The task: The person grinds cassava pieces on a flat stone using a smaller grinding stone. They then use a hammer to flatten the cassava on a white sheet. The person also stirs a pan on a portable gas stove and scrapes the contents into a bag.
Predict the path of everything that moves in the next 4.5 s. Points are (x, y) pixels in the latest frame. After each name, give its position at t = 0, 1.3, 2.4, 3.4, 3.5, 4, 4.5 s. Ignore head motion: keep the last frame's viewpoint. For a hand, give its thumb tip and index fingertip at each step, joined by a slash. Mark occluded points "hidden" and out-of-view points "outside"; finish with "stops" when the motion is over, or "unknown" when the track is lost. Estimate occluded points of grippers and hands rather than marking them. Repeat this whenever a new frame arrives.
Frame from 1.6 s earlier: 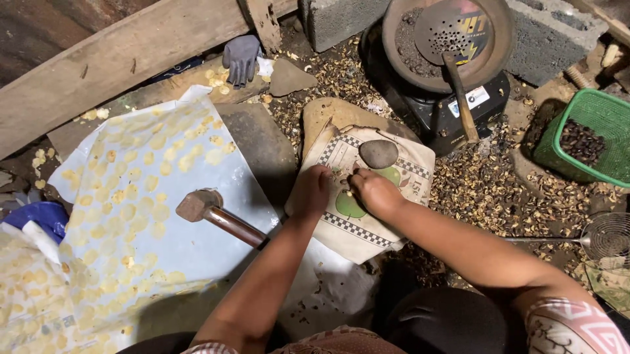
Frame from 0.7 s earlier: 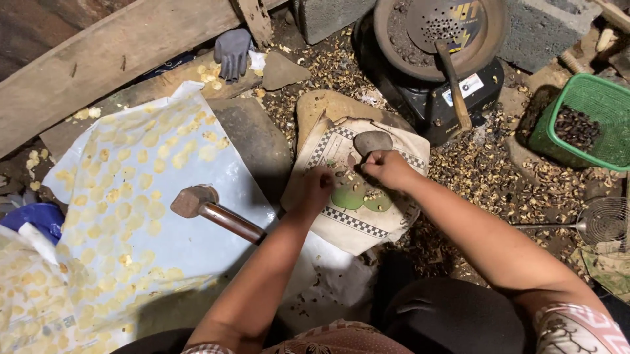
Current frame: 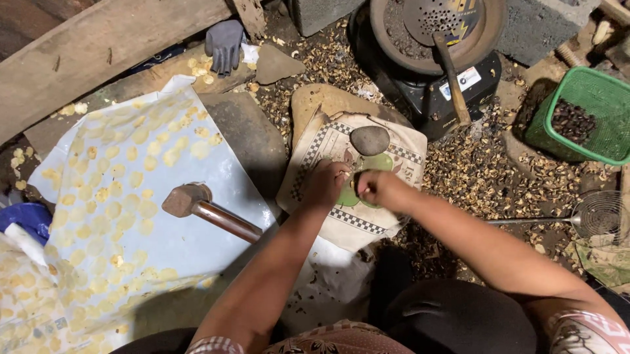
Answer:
metal hammer with brown handle: (205, 209) (205, 209) (234, 197) (207, 131) (204, 128) (211, 152) (213, 163)
left hand: (343, 176)/(346, 173) (338, 178)/(352, 179) (181, 181)/(184, 176) (183, 182)/(177, 175) (183, 182)/(178, 175) (186, 181)/(181, 177) (188, 184)/(179, 181)
right hand: (364, 200)/(361, 195) (365, 185)/(362, 171) (227, 216)/(245, 205) (205, 151)/(227, 151) (204, 150)/(227, 151) (205, 170)/(231, 169) (222, 183)/(234, 185)

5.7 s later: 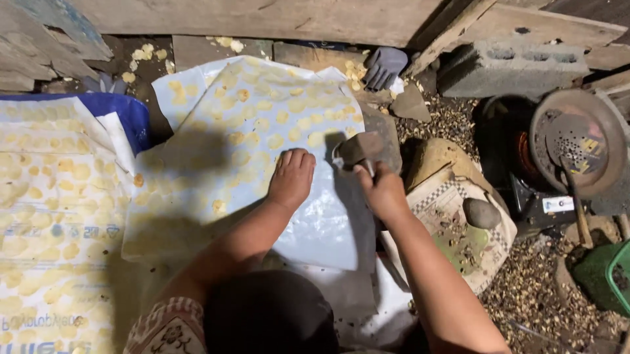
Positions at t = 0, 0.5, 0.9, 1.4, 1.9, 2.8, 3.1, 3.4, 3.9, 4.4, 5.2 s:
metal hammer with brown handle: (361, 153) (353, 170) (368, 141) (400, 133) (335, 150) (337, 153) (362, 129) (335, 154) (408, 135) (326, 160) (323, 158)
left hand: (316, 164)/(311, 164) (311, 167)/(310, 162) (307, 166)/(305, 163) (316, 159)/(315, 154) (301, 173)/(301, 159) (244, 144)/(253, 138) (249, 150)/(254, 146) (277, 158)/(280, 150) (309, 156)/(304, 156) (259, 163)/(267, 155) (246, 174)/(247, 168)
right hand: (357, 172)/(372, 177) (347, 189)/(363, 192) (358, 163)/(378, 159) (380, 161)/(382, 160) (330, 170)/(348, 171) (331, 168)/(348, 169) (344, 152)/(364, 153) (330, 171)/(346, 172) (378, 164)/(374, 176) (319, 176)/(338, 177) (316, 174)/(335, 176)

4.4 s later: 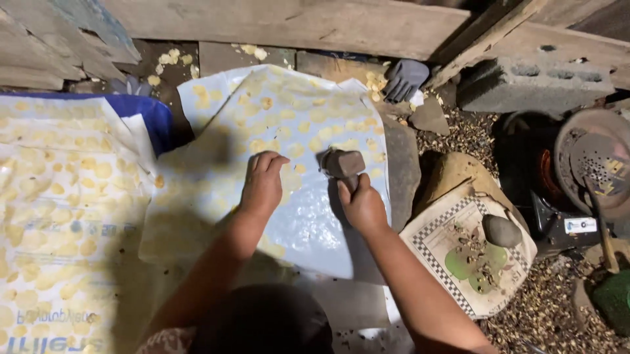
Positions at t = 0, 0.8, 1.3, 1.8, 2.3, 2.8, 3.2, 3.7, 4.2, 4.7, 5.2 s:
metal hammer with brown handle: (345, 168) (343, 166) (343, 161) (341, 165) (341, 145) (344, 159) (441, 150) (328, 157) (323, 157) (333, 137) (339, 200)
left hand: (279, 168)/(288, 161) (266, 179)/(268, 173) (258, 171)/(257, 172) (254, 162)/(257, 164) (207, 150)/(208, 149) (300, 163)/(300, 160) (312, 165)/(307, 160) (293, 181)/(271, 154) (293, 181)/(272, 153) (292, 181)/(272, 153) (290, 162)/(268, 131)
right hand: (339, 183)/(357, 185) (336, 182)/(354, 184) (342, 178)/(359, 182) (336, 182)/(352, 185) (339, 164)/(357, 166) (340, 178)/(356, 181) (383, 173)/(383, 182) (321, 175)/(339, 179) (323, 176)/(338, 179) (326, 161)/(344, 165) (334, 218)/(349, 216)

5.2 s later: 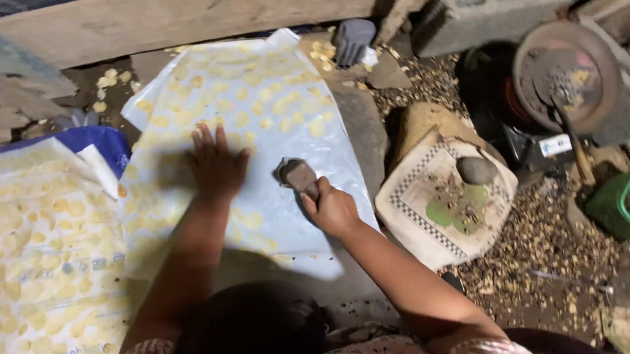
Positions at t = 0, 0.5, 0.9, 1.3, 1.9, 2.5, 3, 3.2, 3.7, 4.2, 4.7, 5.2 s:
metal hammer with brown handle: (302, 180) (316, 192) stops
perforated metal ladle with wooden handle: (555, 90) (555, 90) (566, 92) (581, 105) (600, 71) (591, 75) (608, 85) (605, 82) (573, 101) (577, 92) (574, 94) (564, 92)
left hand: (249, 155)/(220, 130) (211, 271)/(241, 224) (335, 289)/(337, 236) (386, 280)/(389, 236) (388, 287)/(391, 250) (394, 285)/(394, 249) (385, 285)/(388, 248) (383, 284)/(387, 247) (391, 286)/(391, 249) (388, 286)/(390, 248) (392, 286)/(395, 249) (437, 318)/(428, 283)
right hand: (302, 199)/(318, 193) (536, 182)/(534, 172) (581, 155)/(576, 146) (605, 169)/(599, 160) (616, 169)/outside (607, 165)/(615, 145) (615, 170)/(629, 150) (609, 165)/(625, 147) (600, 166)/(593, 155) (597, 169)/(596, 156) (604, 169)/(605, 163) (595, 169)/(597, 165)

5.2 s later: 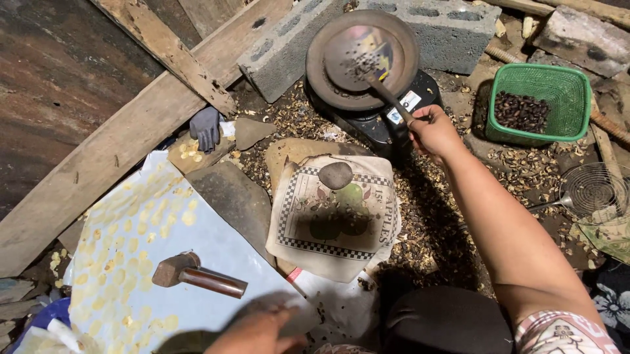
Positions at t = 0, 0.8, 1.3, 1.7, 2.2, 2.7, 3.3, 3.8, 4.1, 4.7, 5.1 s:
small round grinding stone: (335, 175) (335, 175) (335, 175) (335, 175) (335, 175) (335, 175) (361, 188) (347, 200) (330, 214) (329, 200) (322, 209)
perforated metal ladle with wooden handle: (365, 71) (366, 76) (366, 74) (323, 94) (358, 73) (357, 80) stops
left hand: (299, 345)/(300, 309) (308, 201)/(318, 195) (306, 136)/(315, 128) (281, 127)/(307, 123) (291, 199)/(296, 204) (320, 211)/(324, 208) (335, 212)/(326, 209) (336, 216)/(331, 210) (319, 217)/(316, 206) (318, 212)/(316, 210) (309, 209)/(313, 204)
right hand: (413, 122)/(416, 117) (413, 129)/(420, 123) (417, 130)/(421, 119) (414, 155)/(413, 134) (350, 128)/(357, 122) (360, 210)/(372, 207) (348, 192)/(349, 179) (346, 210)/(343, 189) (330, 224)/(325, 206) (331, 210)/(326, 195) (322, 217)/(321, 203)

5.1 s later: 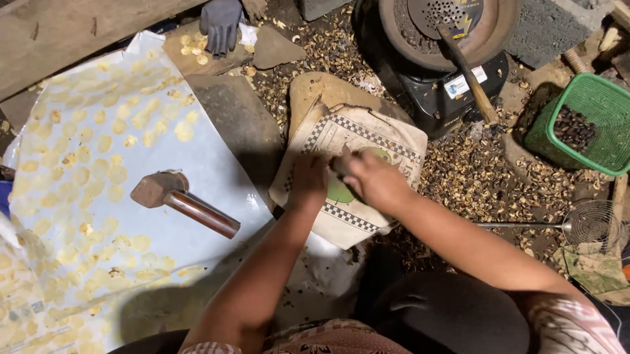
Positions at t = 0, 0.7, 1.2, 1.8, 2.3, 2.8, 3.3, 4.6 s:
small round grinding stone: (342, 168) (346, 159) (339, 164) (348, 161) (339, 156) (363, 148) (347, 149) (379, 140)
left hand: (328, 165)/(333, 160) (332, 167)/(330, 163) (331, 169)/(325, 159) (341, 167)/(331, 161) (318, 169)/(315, 165) (340, 157)/(335, 155) (345, 183)/(324, 153) (341, 166)/(343, 161)
right hand: (343, 179)/(346, 163) (349, 171)/(345, 152) (344, 177)/(344, 160) (350, 175)/(348, 152) (340, 167)/(340, 148) (364, 163)/(367, 140) (349, 162)/(347, 137) (358, 181)/(362, 176)

